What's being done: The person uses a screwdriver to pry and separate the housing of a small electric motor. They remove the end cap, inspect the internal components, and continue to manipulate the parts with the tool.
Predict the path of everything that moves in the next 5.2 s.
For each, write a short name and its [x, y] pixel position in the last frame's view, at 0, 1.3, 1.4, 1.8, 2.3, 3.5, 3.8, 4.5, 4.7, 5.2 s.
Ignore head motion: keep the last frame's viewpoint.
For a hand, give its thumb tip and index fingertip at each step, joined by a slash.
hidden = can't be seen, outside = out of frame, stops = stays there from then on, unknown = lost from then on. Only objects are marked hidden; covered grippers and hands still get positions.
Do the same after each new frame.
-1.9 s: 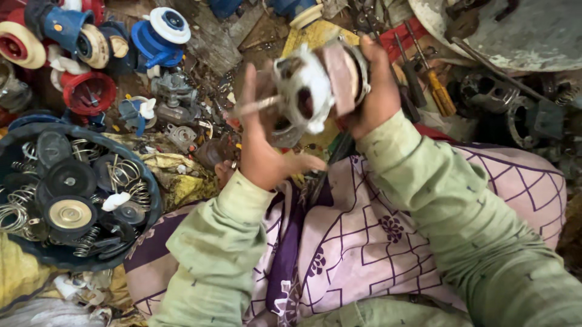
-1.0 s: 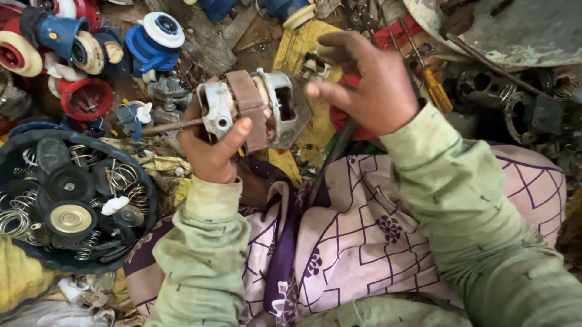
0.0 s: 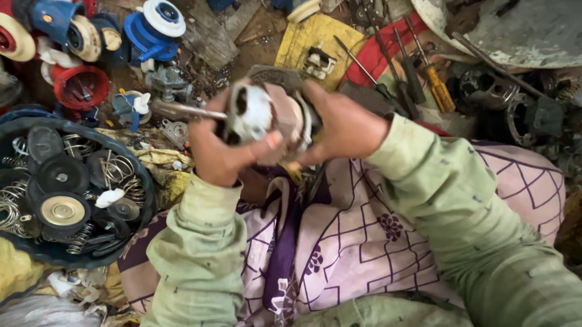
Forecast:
electric motor body with shaft: [268, 118] [257, 118] [252, 111] [235, 108] [245, 111] [207, 105] [213, 96] [216, 92] [193, 90] [229, 93]
round metal motor end cap: [307, 123] [295, 121] [288, 114] [275, 112] [292, 120] [285, 125] [308, 81] [414, 25] [401, 16] [328, 66]
left hand: [273, 136]/[249, 82] [257, 114]/[251, 96] [249, 105]/[245, 93] [242, 122]/[216, 79] [255, 133]/[224, 78] [170, 118]/[202, 66] [196, 104]/[192, 73] [200, 95]/[188, 78] [171, 94]/[174, 77] [216, 93]/[208, 76]
right hand: [299, 168]/[298, 92] [278, 156]/[285, 85] [275, 149]/[280, 77] [301, 113]/[308, 34] [294, 162]/[276, 90] [299, 114]/[266, 102] [285, 115]/[326, 38] outside outside [407, 18]/[311, 40]

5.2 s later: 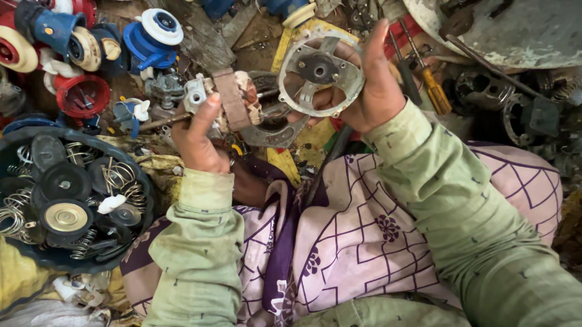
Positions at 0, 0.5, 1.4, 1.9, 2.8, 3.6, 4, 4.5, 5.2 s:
electric motor body with shaft: [226, 100] [266, 111] stops
round metal motor end cap: [321, 73] [343, 47] [232, 116] [217, 110] [204, 121] [202, 118] [201, 121] [187, 109] [174, 108]
green-handled screwdriver: [365, 83] [365, 83] [365, 83] [365, 83] [374, 83] [283, 180] [283, 184] [285, 206] [285, 184]
left hand: [213, 100]/[205, 83] [267, 109]/[208, 79] [174, 97]/[249, 84] [160, 105]/[215, 70] [144, 99]/[204, 68] [120, 116]/[196, 88] [130, 127]/[197, 92] [154, 95]/[173, 73] [144, 103]/[154, 77]
right hand: [395, 26]/[304, 47] [426, 20]/[333, 12] [423, 54]/[437, 55] [356, 93]/[380, 65] [352, 55]/[376, 29] [312, 181]/[283, 172] [313, 186]/[284, 175] [310, 209]/[283, 201] [314, 187]/[290, 179]

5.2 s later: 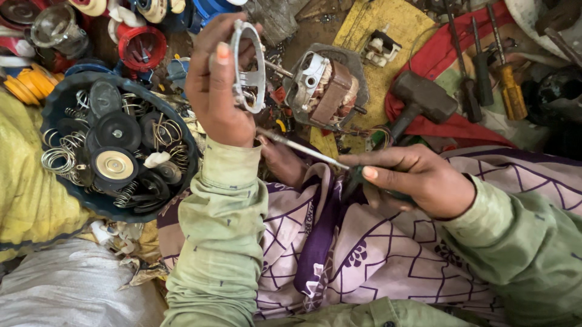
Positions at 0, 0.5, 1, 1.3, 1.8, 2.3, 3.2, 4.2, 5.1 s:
round metal motor end cap: [247, 67] [241, 65] [259, 84] [278, 111] [252, 79] [266, 84] [274, 89] [276, 93] [277, 93]
green-handled screwdriver: [342, 166] [349, 176] [384, 140] [375, 124] [375, 123] [343, 155] [345, 156] [346, 162] [349, 147]
left hand: [221, 57]/[233, 30] [205, 52]/[221, 22] [217, 57]/[263, 42] [247, 95]/[292, 68] [200, 65]/[237, 16] [202, 70]/[260, 50] [208, 81]/[272, 58] [201, 89]/[279, 68] [195, 90]/[282, 72]
right hand: [371, 174]/[343, 162] [376, 193]/[352, 174] [404, 157]/[381, 133] [405, 145]/[387, 120] [406, 145]/[386, 121] [375, 166]/[347, 151] [379, 163]/[348, 154] [379, 168]/[348, 159] [368, 170]/[366, 163]

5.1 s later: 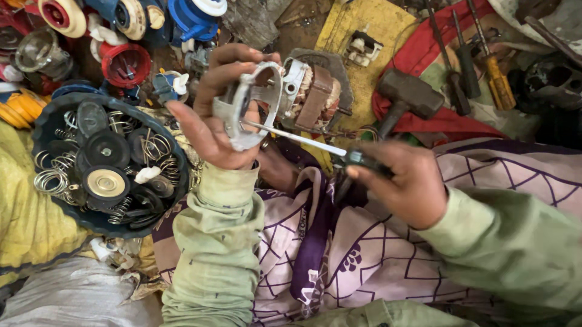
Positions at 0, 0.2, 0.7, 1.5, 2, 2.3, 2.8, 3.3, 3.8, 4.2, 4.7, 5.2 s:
round metal motor end cap: [251, 105] [254, 102] [247, 101] [257, 109] [251, 103] [259, 104] [252, 95] [252, 96] [255, 97] [256, 98] [265, 105] [251, 103]
green-handled screwdriver: [335, 151] [338, 147] [328, 161] [330, 161] [331, 151] [330, 151] [328, 157] [329, 146] [331, 145] [335, 145] [332, 164] [326, 158]
left hand: [167, 109]/[253, 84] [167, 104]/[252, 77] [165, 105]/[247, 75] [175, 114]/[260, 90] [152, 108]/[238, 79] [168, 105]/[253, 80] [207, 100]/[231, 56] [180, 91]/[250, 65] [173, 92]/[252, 69] [174, 95]/[253, 71] [182, 106]/[269, 83] [155, 117]/[246, 78]
right hand: [354, 173]/[354, 165] [362, 167]/[360, 133] [369, 165]/[348, 177] [351, 161]/[343, 172] [379, 134]/[342, 140] [355, 173]/[346, 145] [354, 175]/[338, 151] [357, 171]/[348, 142] [357, 171]/[351, 137] [365, 161]/[362, 134] [356, 178]/[358, 179] [361, 159]/[347, 181]

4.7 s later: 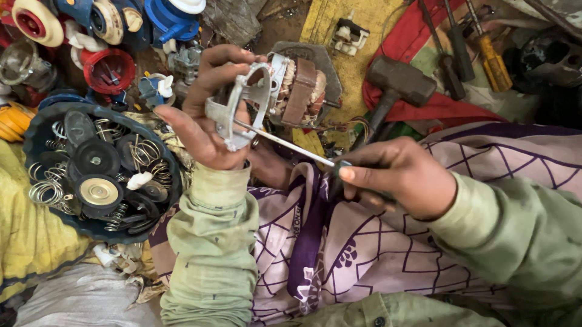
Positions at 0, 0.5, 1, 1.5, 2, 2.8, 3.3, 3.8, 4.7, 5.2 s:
round metal motor end cap: [241, 105] [227, 103] [230, 105] [228, 103] [225, 99] [230, 100] [229, 101] [235, 100] [225, 106] [228, 102]
green-handled screwdriver: [320, 160] [312, 155] [321, 149] [320, 149] [312, 155] [314, 153] [314, 153] [319, 147] [313, 150] [315, 157]
left hand: [153, 113]/[243, 82] [128, 125]/[219, 78] [130, 122]/[224, 79] [129, 126]/[220, 76] [238, 118]/[122, 102] [143, 110]/[225, 71] [136, 111]/[226, 73] [137, 119]/[227, 74] [125, 132]/[220, 83] [127, 129]/[223, 81]
right hand: [344, 173]/[348, 174] [348, 154]/[336, 177] [369, 145]/[347, 135] [354, 159]/[353, 123] [348, 165]/[340, 181] [348, 162]/[345, 185] [349, 161]/[350, 190] [343, 181]/[342, 139] [347, 163]/[335, 139] [350, 152]/[334, 187]

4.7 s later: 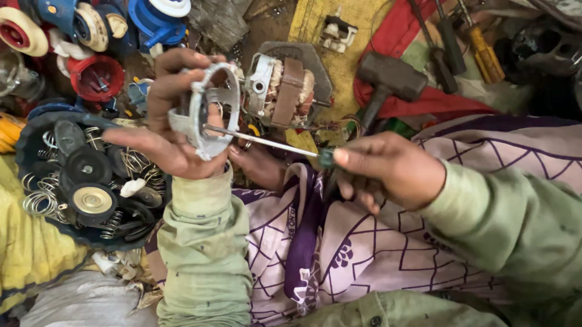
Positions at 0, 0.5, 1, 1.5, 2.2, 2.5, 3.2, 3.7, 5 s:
round metal motor end cap: [209, 111] [212, 107] [216, 107] [238, 111] [259, 122] [313, 139] [328, 140] [331, 143] [236, 119]
green-handled screwdriver: [302, 152] [304, 159] [310, 143] [317, 159] [335, 158] [347, 155] [350, 176] [355, 161] [386, 79]
left hand: [108, 142]/[202, 88] [109, 139]/[205, 86] [103, 136]/[202, 81] [137, 130]/[237, 88] [169, 116]/[259, 89] [234, 109]/[309, 99] [268, 106]/[340, 101] [273, 109]/[346, 107] [143, 122]/[225, 55]
right hand: [336, 163]/[324, 139] [339, 152]/[324, 188] [360, 128]/[333, 143] [329, 174]/[328, 147] [340, 165]/[351, 155] [334, 157]/[341, 146] [333, 170]/[330, 154] [334, 170]/[336, 153] [401, 91]/[375, 59]

